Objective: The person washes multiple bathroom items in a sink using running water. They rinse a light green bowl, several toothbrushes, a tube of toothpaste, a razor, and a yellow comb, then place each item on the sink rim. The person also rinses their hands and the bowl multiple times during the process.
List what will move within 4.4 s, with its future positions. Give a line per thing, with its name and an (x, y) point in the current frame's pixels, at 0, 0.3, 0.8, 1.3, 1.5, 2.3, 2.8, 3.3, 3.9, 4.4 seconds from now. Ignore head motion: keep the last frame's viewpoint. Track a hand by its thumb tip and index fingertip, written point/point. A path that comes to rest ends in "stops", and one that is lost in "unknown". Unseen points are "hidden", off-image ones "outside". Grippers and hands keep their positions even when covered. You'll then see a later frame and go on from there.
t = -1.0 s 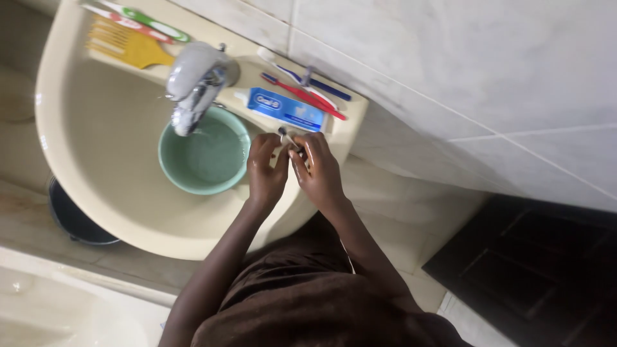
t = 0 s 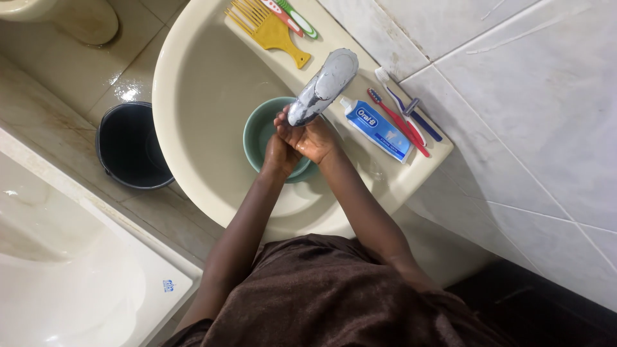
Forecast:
small silver and black nail clipper: hidden hidden (293, 132) (292, 127) (285, 119) (290, 130) (285, 127) (294, 127) (295, 130) (288, 125)
left hand: (284, 124)/(296, 116) (283, 117)/(303, 116) (287, 113)/(301, 111) (288, 112)/(302, 111) (275, 107)/(294, 109) (285, 111)/(297, 122) (279, 106)/(293, 115) (286, 107)/(301, 115) (281, 101)/(301, 111) (268, 99)/(299, 106)
right hand: (301, 112)/(290, 109) (293, 117)/(290, 112) (295, 145)/(297, 117) (284, 140)/(293, 114) (279, 131)/(286, 108) (290, 119)/(294, 105) (289, 119)/(289, 107) (294, 106)/(295, 103) (294, 124)/(295, 109) (290, 120)/(293, 105)

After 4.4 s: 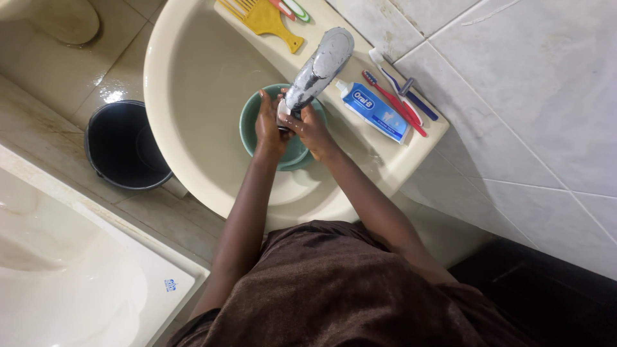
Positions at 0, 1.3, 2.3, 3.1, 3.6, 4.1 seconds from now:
small silver and black nail clipper: (282, 117) (292, 119) (287, 120) (285, 122) (291, 115) (303, 122)
left hand: (261, 91)/(292, 97) (282, 93)/(299, 110) (285, 100)/(295, 105) (291, 107)/(297, 108) (271, 89)/(293, 96) (296, 112)/(298, 117)
right hand: (285, 111)/(287, 96) (299, 97)/(297, 92) (306, 99)/(293, 101) (298, 108)/(290, 109) (293, 125)/(297, 100) (306, 116)/(294, 110)

